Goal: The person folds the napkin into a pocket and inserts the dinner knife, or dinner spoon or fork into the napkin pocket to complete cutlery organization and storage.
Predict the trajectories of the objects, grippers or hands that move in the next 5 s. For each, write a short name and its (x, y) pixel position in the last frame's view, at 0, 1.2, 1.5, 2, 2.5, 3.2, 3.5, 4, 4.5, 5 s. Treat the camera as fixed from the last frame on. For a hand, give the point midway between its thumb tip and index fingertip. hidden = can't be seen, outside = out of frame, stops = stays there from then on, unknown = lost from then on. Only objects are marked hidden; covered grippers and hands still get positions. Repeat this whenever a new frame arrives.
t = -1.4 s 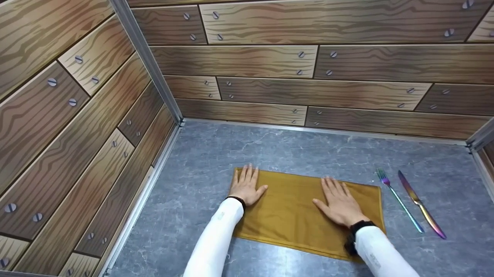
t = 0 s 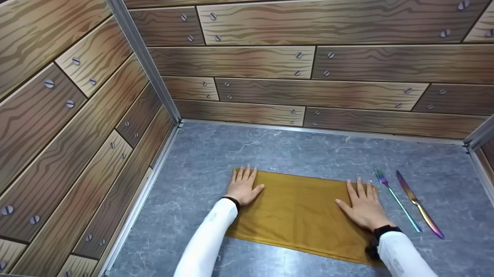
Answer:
left hand: (266, 179) (283, 215) (265, 214) unknown
right hand: (347, 193) (326, 219) (346, 224) (356, 230) (359, 216) (372, 185) (370, 185) (373, 190) stops

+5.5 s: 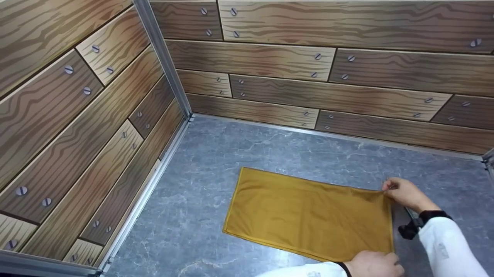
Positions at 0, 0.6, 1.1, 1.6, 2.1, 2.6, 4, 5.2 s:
mustard yellow cloth napkin: (310, 215) (311, 214) (318, 215) (333, 222) (347, 225) (329, 223) (310, 225) (307, 224)
left hand: outside (394, 262) (403, 252) (409, 255) (388, 259) (331, 250) (270, 239) (280, 218)
right hand: (385, 194) (391, 193) (396, 189) unknown

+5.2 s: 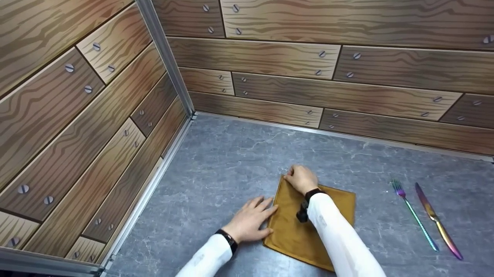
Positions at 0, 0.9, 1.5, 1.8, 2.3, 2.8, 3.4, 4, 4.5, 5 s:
mustard yellow cloth napkin: (309, 225) (311, 223) (311, 222) (311, 223) (311, 222) (311, 223) (311, 222) (314, 217) stops
left hand: (282, 219) (283, 221) (283, 220) (283, 220) (288, 212) (295, 196) (294, 195) (295, 192) (306, 207) (305, 209)
right hand: (293, 179) (321, 186) (340, 191) (340, 190) (347, 190) (342, 208) (344, 207) (346, 203) (337, 209) (337, 212)

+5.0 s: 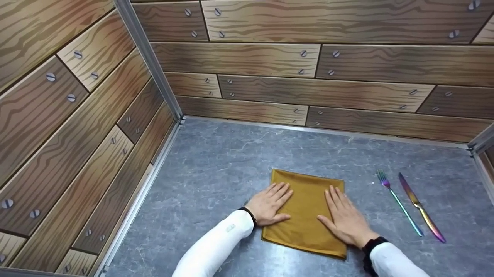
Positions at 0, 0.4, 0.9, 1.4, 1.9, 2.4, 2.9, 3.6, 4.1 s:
left hand: (296, 205) (298, 218) unknown
right hand: (327, 205) (321, 217) (321, 222) unknown

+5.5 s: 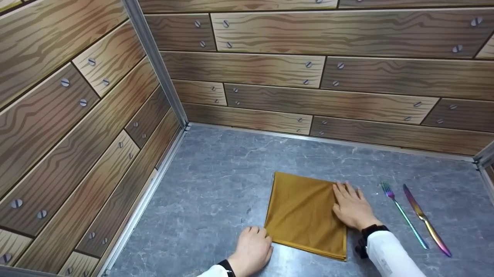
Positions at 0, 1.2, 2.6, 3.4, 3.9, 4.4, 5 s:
left hand: (276, 244) (298, 240) (338, 254) (339, 235) (324, 209) (306, 191) (291, 184)
right hand: (338, 196) (348, 212) (349, 250) (350, 253) (343, 262) (340, 263) (339, 263)

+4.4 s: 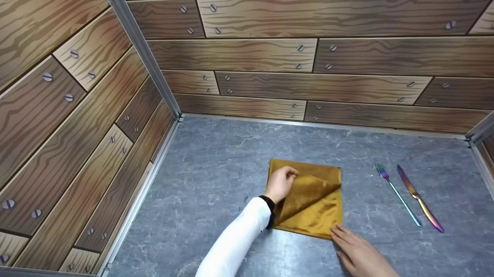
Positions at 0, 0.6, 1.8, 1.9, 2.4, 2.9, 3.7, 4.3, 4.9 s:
left hand: (302, 177) (287, 171) (282, 168) (282, 169) (281, 171) (302, 192) (298, 218) stops

